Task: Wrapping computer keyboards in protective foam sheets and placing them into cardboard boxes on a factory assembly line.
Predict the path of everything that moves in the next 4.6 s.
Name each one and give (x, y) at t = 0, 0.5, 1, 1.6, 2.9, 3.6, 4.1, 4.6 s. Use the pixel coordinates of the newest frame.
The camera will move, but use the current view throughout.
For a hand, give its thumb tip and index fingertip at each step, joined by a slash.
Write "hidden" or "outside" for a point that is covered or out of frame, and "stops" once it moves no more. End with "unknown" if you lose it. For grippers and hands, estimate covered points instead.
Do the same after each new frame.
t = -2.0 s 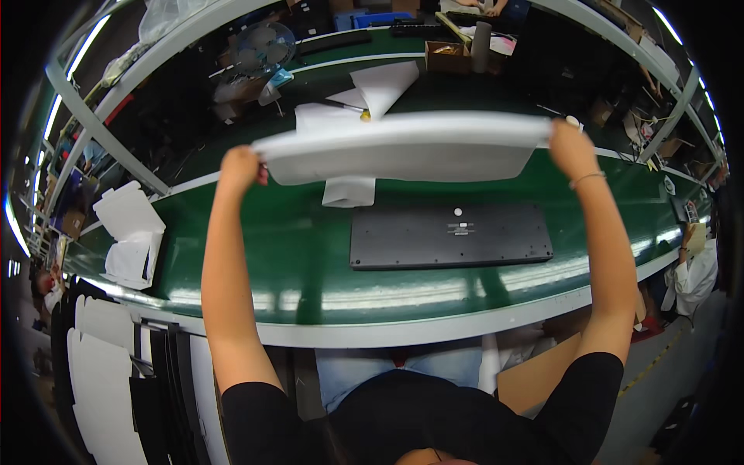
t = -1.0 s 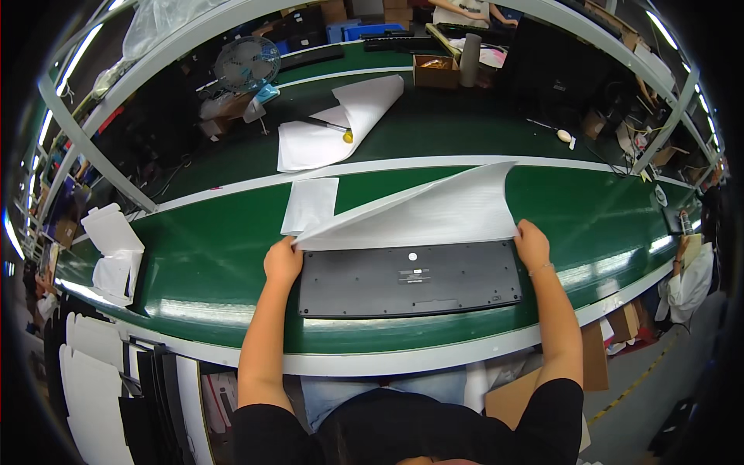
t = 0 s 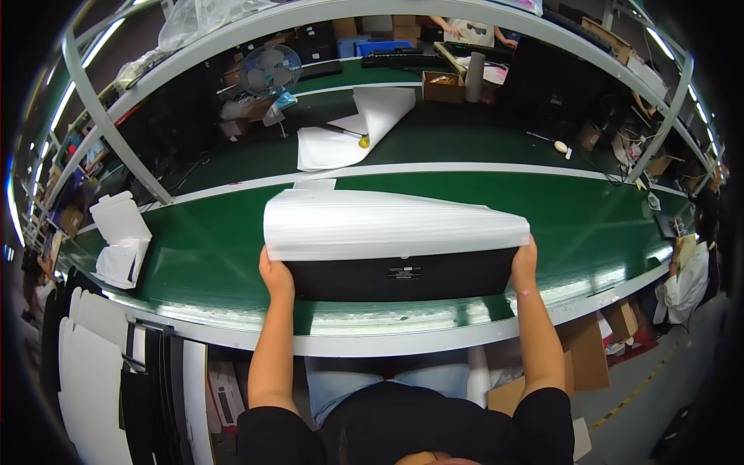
white foam sheet: (395, 227) (387, 234) (387, 238) (383, 225) (382, 263) (408, 248) (605, 215) (466, 216)
black keyboard: (400, 267) (385, 280) (377, 248) (379, 222) (377, 266) (405, 252) (606, 217) (465, 218)
white cardboard keyboard box: (105, 389) (105, 389) (105, 389) (105, 389) (109, 429) (46, 370) (251, 219) (363, 235)
left hand: (273, 248)/(279, 240) (267, 271)/(267, 281) (237, 240)/(250, 233) (267, 216)/(277, 216) (128, 405)/(127, 410) (61, 386)/(54, 378) (353, 290)/(355, 283) (496, 312)/(494, 309)
right hand: (525, 233)/(513, 231) (510, 262)/(508, 269) (547, 230)/(537, 224) (496, 208)/(486, 209) (481, 239)/(478, 242) (526, 263)/(513, 260) (631, 347)/(628, 329) (597, 264)/(583, 250)

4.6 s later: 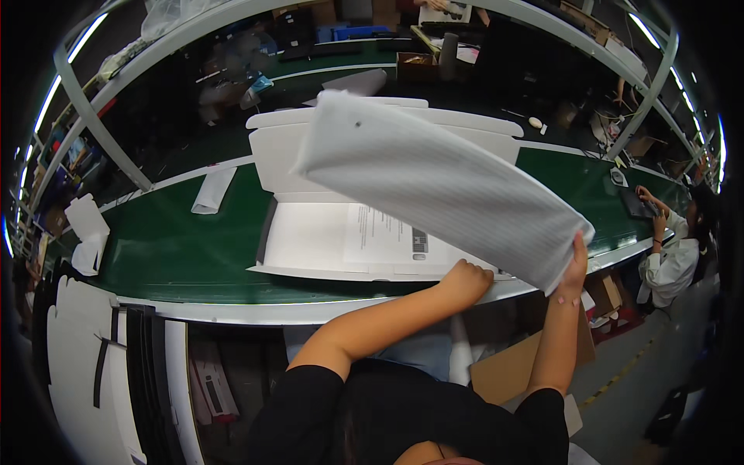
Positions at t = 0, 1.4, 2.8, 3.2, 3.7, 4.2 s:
white foam sheet: (448, 192) (359, 232) (365, 226) (352, 225) stops
black keyboard: (448, 192) (359, 232) (365, 226) (352, 225) stops
white cardboard keyboard box: (349, 209) (362, 190) stops
small white foam pouch: (214, 189) (214, 189) (214, 189) (214, 189) (210, 125) (308, 32)
left hand: (481, 281)/(479, 278) (265, 234)/(263, 221) (302, 202)/(303, 193) (205, 214)/(184, 200) (202, 197)/(187, 191) (201, 186)/(192, 174)
right hand: (577, 232)/(563, 220) (471, 212)/(461, 220) (445, 214)/(465, 220) (531, 235)/(529, 239) (567, 263)/(563, 263) (554, 202)/(547, 198)

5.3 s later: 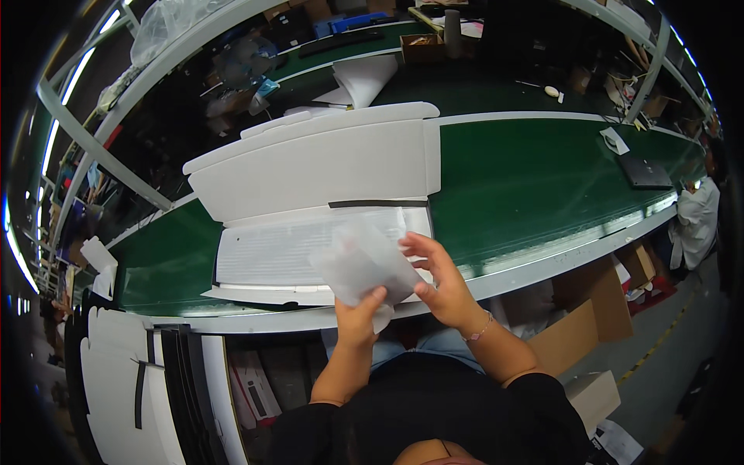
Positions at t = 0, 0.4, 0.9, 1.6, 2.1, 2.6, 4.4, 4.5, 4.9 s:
small white foam pouch: (364, 267) (391, 264) (391, 267) (378, 256) (387, 269) (383, 228) hidden (428, 187) (427, 187)
left hand: (375, 287)/(357, 254) (395, 303)/(376, 260) (396, 296)/(379, 266) (398, 299)/(375, 274) (393, 306)/(377, 273) (380, 278)/(364, 236) (308, 229)/(300, 230) (300, 227)/(294, 229) (290, 232)/(285, 234)
right hand: (398, 302)/(396, 263) (414, 279)/(417, 267) (436, 263)/(431, 274) (399, 299)/(404, 280) (402, 311)/(394, 281) (386, 253)/(375, 234) unknown

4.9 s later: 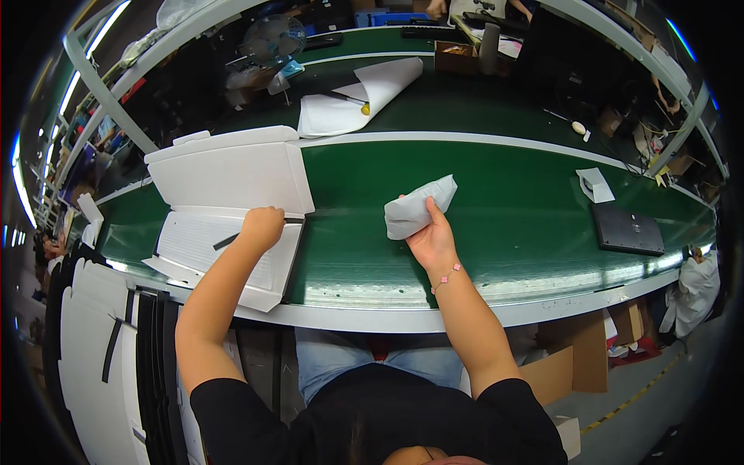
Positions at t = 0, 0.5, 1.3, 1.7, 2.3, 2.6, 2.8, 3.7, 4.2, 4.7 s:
small white foam pouch: (418, 207) (418, 208) (417, 209) (415, 211) (284, 204) (251, 212) (243, 218) (232, 236) (220, 239) hidden
left hand: (277, 223)/(272, 223) (276, 223)/(268, 223) (255, 224)/(249, 224) (249, 235)/(246, 230) (243, 234)/(244, 229) (246, 245)/(246, 243) (244, 255)/(247, 257) (217, 266)/(220, 261) (209, 254)/(209, 242) (207, 259)/(208, 248)
right hand: (430, 200)/(415, 197) (430, 201)/(415, 198) (429, 201)/(414, 197) (423, 202)/(411, 198) (284, 197)/(285, 197) (254, 205)/(252, 207) (246, 215)/(249, 212) (233, 231)/(249, 240) (224, 253)/(239, 246) (446, 255)/(441, 242)

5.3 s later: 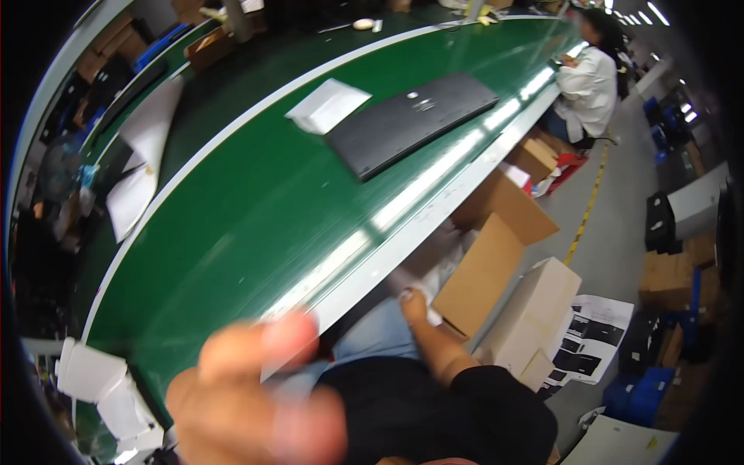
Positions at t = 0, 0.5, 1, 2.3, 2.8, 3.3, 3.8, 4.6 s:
white foam sheet: hidden hidden hidden (465, 246) (465, 277) (421, 299) (420, 293) (354, 312)
spare white foam sheet: hidden hidden hidden (399, 308) (434, 274) (453, 255) (440, 225) hidden
left hand: (248, 442)/(327, 348) (185, 262)/(241, 201) (247, 203)/(253, 199) (290, 303)/(288, 274) (363, 340)/(377, 323) (372, 339)/(374, 329) (373, 331)/(375, 326) (253, 353)/(251, 341)
right hand: (405, 296)/(406, 289) (399, 288)/(405, 283) (401, 278)/(408, 264) (523, 206)/(503, 201) (489, 247)/(474, 235) (458, 258)/(450, 252) (435, 257)/(434, 254) (420, 245)/(403, 226)

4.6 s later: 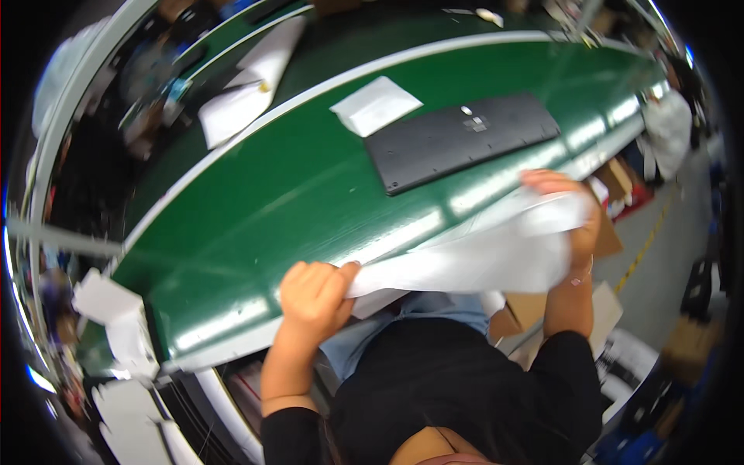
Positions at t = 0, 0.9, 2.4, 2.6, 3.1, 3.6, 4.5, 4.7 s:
white foam sheet: (477, 256) (406, 178) (336, 16) (357, 47) (383, 94) (379, 127) (354, 130) (354, 141)
black keyboard: (463, 139) (463, 139) (463, 139) (463, 139) (463, 139) (409, 193) (378, 196) (375, 203)
left hand: (348, 283)/(353, 269) (331, 261)/(323, 254) (118, 151)/(115, 150) (246, 159)/(236, 152) (284, 171)/(281, 176) (278, 205)/(281, 199) (221, 207)/(229, 196) (216, 217)/(224, 204)
right hand: (547, 209)/(537, 189) (362, 255)/(343, 234) (570, 9)/(565, 2) (538, 42)/(529, 37) (503, 97)/(506, 99) (516, 116)/(508, 116) (503, 116)/(490, 120) (505, 123)/(490, 121)

